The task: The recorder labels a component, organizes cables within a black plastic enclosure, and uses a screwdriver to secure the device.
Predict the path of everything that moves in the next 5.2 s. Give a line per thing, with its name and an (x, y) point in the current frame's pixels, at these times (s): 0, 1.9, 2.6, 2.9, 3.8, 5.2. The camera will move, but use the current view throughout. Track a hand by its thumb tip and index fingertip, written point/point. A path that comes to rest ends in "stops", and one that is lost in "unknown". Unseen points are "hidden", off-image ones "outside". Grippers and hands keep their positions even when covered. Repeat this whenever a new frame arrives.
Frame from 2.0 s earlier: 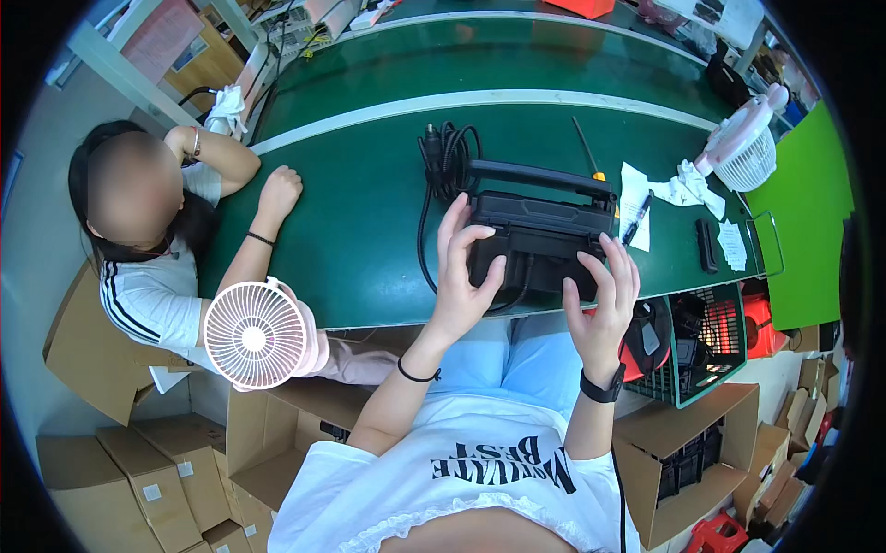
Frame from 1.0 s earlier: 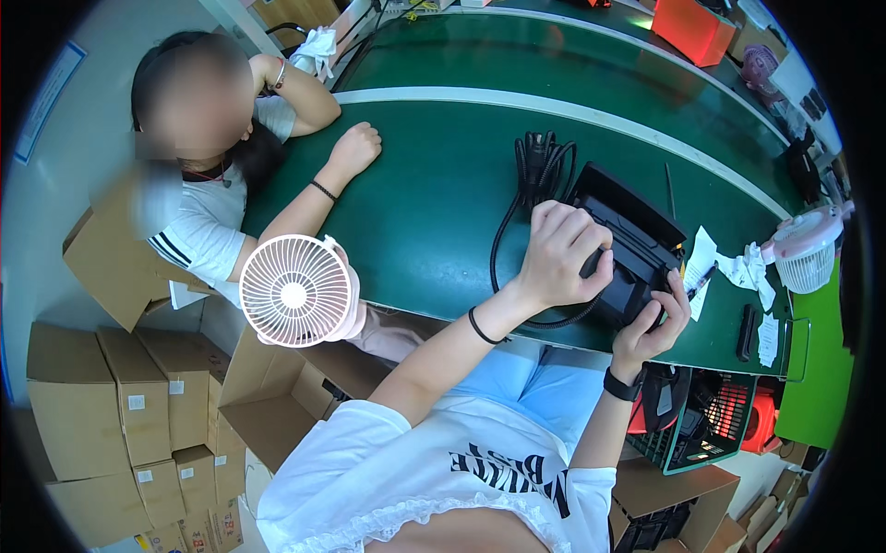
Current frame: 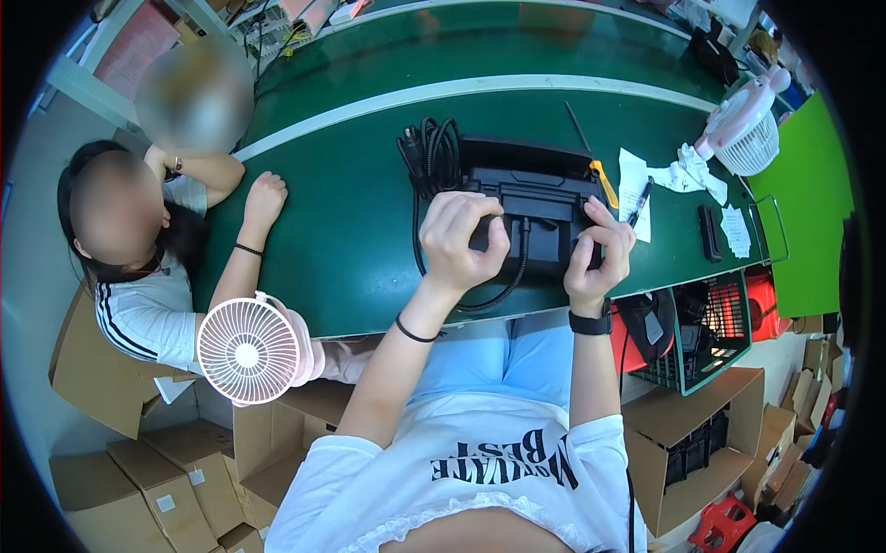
black plastic enclosure with hinged lid: (529, 210) (536, 188) stops
yellow-handled screwdriver: (594, 163) (592, 164) (583, 311) (581, 312) (582, 318) (554, 328)
left hand: (494, 219)/(492, 214) (523, 137)/(511, 109) (514, 132)/(504, 120) (514, 133)/(505, 121) (516, 134)/(508, 125) (505, 127)/(503, 122)
right hand: (586, 232)/(585, 232) (604, 204)/(608, 173) (574, 344)/(592, 343) (567, 351)/(576, 351) (566, 343)/(584, 321) (526, 354)/(544, 304)

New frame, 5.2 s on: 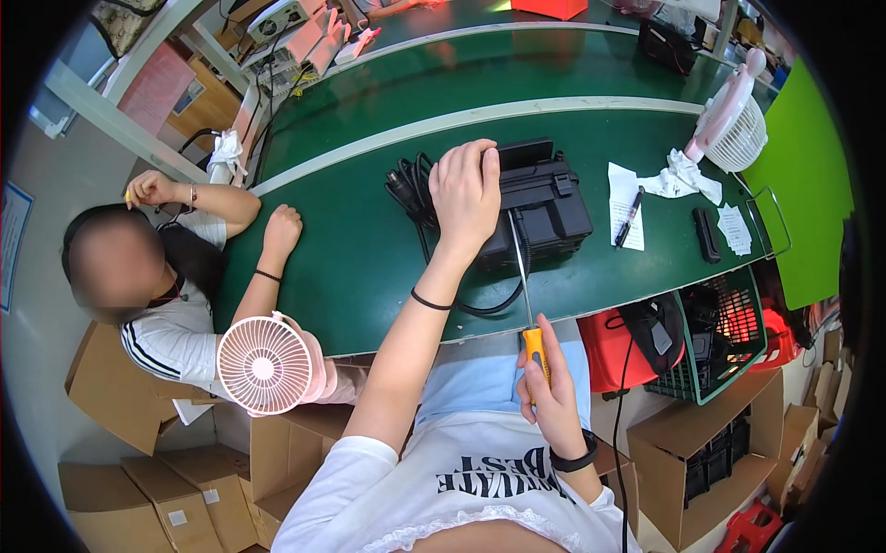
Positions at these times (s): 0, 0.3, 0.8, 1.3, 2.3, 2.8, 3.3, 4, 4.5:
black plastic enclosure with hinged lid: (523, 207) (522, 206) (523, 205) (525, 208) (545, 270) (523, 301) (514, 290) (459, 285) (473, 281)
coiled black cable: (411, 189) (411, 189) (411, 189) (411, 189) (411, 189) (421, 189) (489, 276) (440, 249) (447, 234)
yellow-handled screwdriver: (532, 329) (526, 329) (527, 326) (621, 270) (577, 217) stops
left hand: (493, 153)/(492, 149) (490, 153)/(492, 150) (491, 152)/(492, 150) (490, 168)/(487, 157) (494, 387)/(476, 359) (437, 207)/(398, 186) (513, 371)/(517, 300) (481, 344)/(453, 264) (448, 313)/(450, 248)
right hand: (525, 366)/(541, 318) (526, 360)/(532, 319) (538, 352)/(526, 317) (609, 303)/(628, 265) (664, 297)/(631, 240) (594, 284)/(590, 254) (598, 287)/(578, 249) (543, 263)/(533, 247) (537, 281)/(542, 267)

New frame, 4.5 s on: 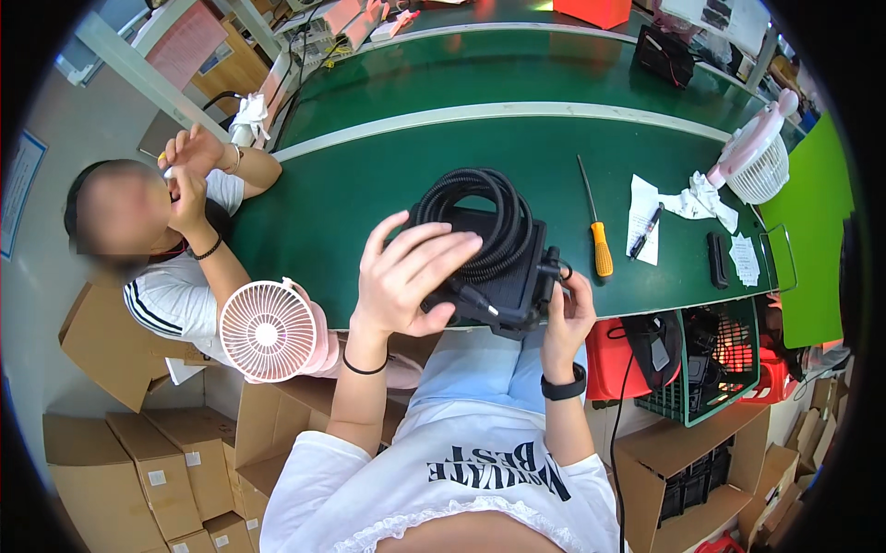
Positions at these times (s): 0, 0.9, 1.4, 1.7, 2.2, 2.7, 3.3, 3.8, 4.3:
black plastic enclosure with hinged lid: (487, 274) (431, 209) (359, 184) (322, 178) (295, 188) stops
coiled black cable: (472, 224) (426, 177) (357, 150) (320, 135) (289, 138) (270, 136) stops
left hand: (464, 302)/(473, 238) (518, 275)/(471, 187) (428, 175)/(395, 136) (364, 156)/(336, 125) (356, 155)/(329, 119) (546, 257)/(555, 245) (545, 261)/(556, 247) stops
right hand: (550, 282)/(557, 270) (446, 291)/(494, 243) (529, 271)/(526, 249) (553, 258)/(547, 251) (549, 258)/(543, 253) (550, 260)/(550, 250) (548, 261)/(547, 252) stops

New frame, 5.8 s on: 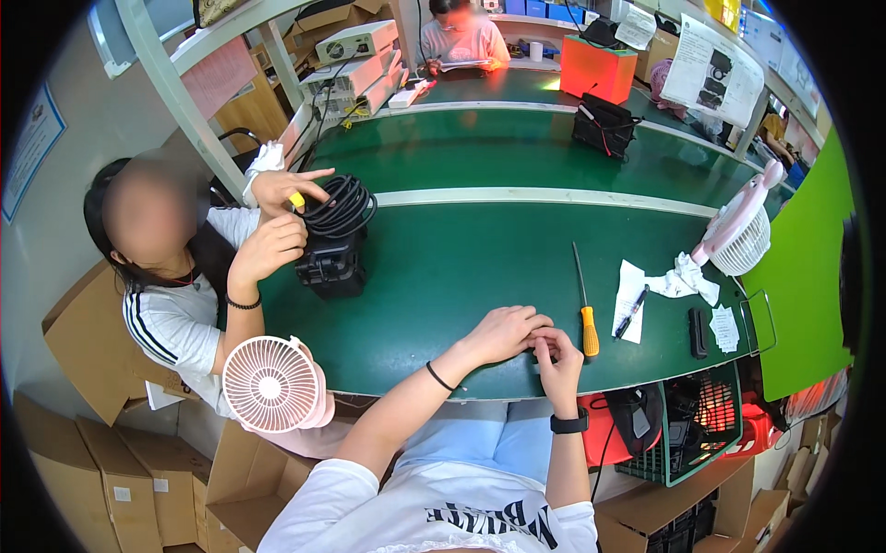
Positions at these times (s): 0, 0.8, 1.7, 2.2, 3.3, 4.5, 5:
right hand: (539, 337)/(538, 331) (537, 338)/(538, 333) (567, 339)/(567, 334) (565, 338)/(564, 332) (561, 338)/(559, 333) (554, 339)/(553, 333) (553, 341)/(553, 334)

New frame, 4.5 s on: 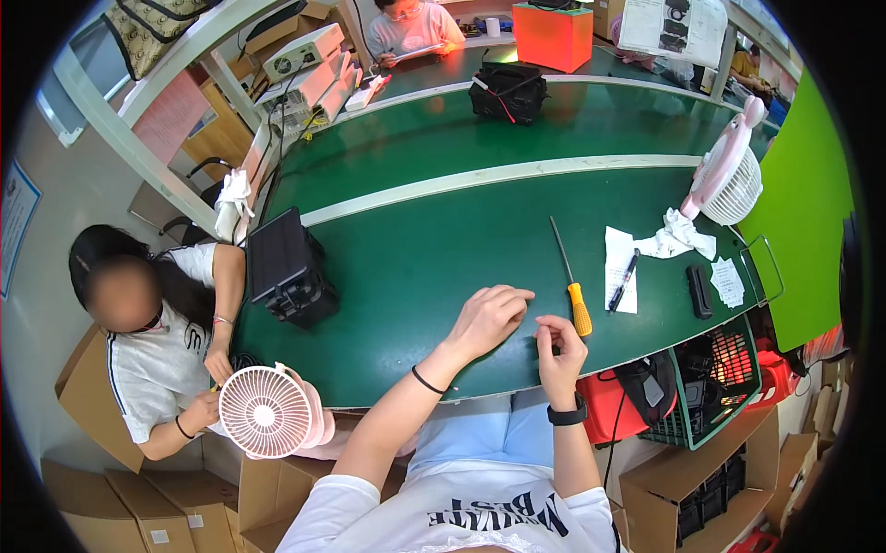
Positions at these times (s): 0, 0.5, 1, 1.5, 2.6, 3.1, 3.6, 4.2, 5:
black plastic enclosure with hinged lid: (507, 93) (507, 93) (507, 93) (507, 93) (458, 222) (467, 263) (475, 302) stops
coiled black cable: hidden hidden hidden hidden (463, 215) (471, 264) (482, 321) (486, 326) (370, 352)
white connector with red wires: hidden hidden hidden hidden (429, 256) (445, 315) hidden hidden (441, 380)
left hand: (519, 317)/(518, 313) (524, 313)/(537, 296) (515, 258)/(520, 238) (502, 124)/(487, 93) (517, 300)/(504, 303) (451, 261)/(441, 248) (469, 378)/(461, 350) (488, 339)/(487, 299) (369, 386)/(363, 373)
right hand: (543, 325)/(540, 319) (542, 328)/(540, 321) (542, 334)/(537, 328) (535, 348)/(534, 345) (553, 311)/(558, 291) (557, 309)/(566, 285) (536, 328)/(545, 283) (531, 339)/(539, 297) (532, 339)/(544, 298)

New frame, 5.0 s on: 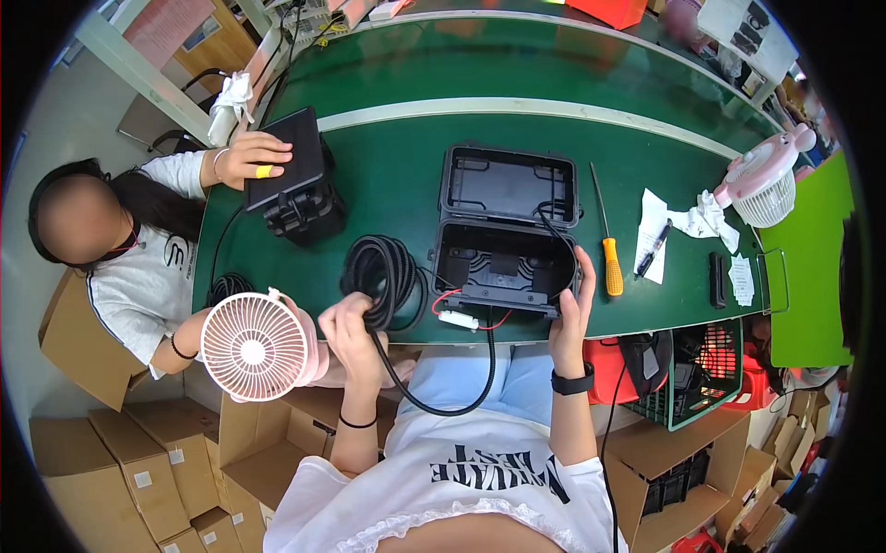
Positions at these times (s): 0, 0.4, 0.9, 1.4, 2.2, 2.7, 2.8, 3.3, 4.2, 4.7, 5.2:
black plastic enclosure with hinged lid: (507, 229) (507, 230) (508, 230) (506, 229) (506, 235) (503, 246) (501, 246) (504, 284) (517, 253) stops
white connector with red wires: (458, 319) (458, 319) (468, 318) (469, 321) (500, 261) (513, 290) (512, 291) (511, 325) (521, 304) stops
left hand: (373, 318)/(370, 303) (367, 342)/(377, 290) (445, 334)/(477, 317) (450, 327)/(455, 313) (485, 276)/(485, 260) (527, 328)/(569, 296) (516, 322)/(567, 300) (504, 355)/(560, 344) (521, 335)/(560, 313) stops
right hand: (564, 289)/(578, 247) (567, 290)/(580, 245) (566, 288)/(578, 244) (566, 287)/(577, 245) (564, 308)/(572, 251) (585, 303)/(578, 253) (602, 292)/(592, 246) (575, 207)/(558, 189) (606, 190)/(587, 174) (624, 193)/(597, 167) (626, 197)/(597, 171)

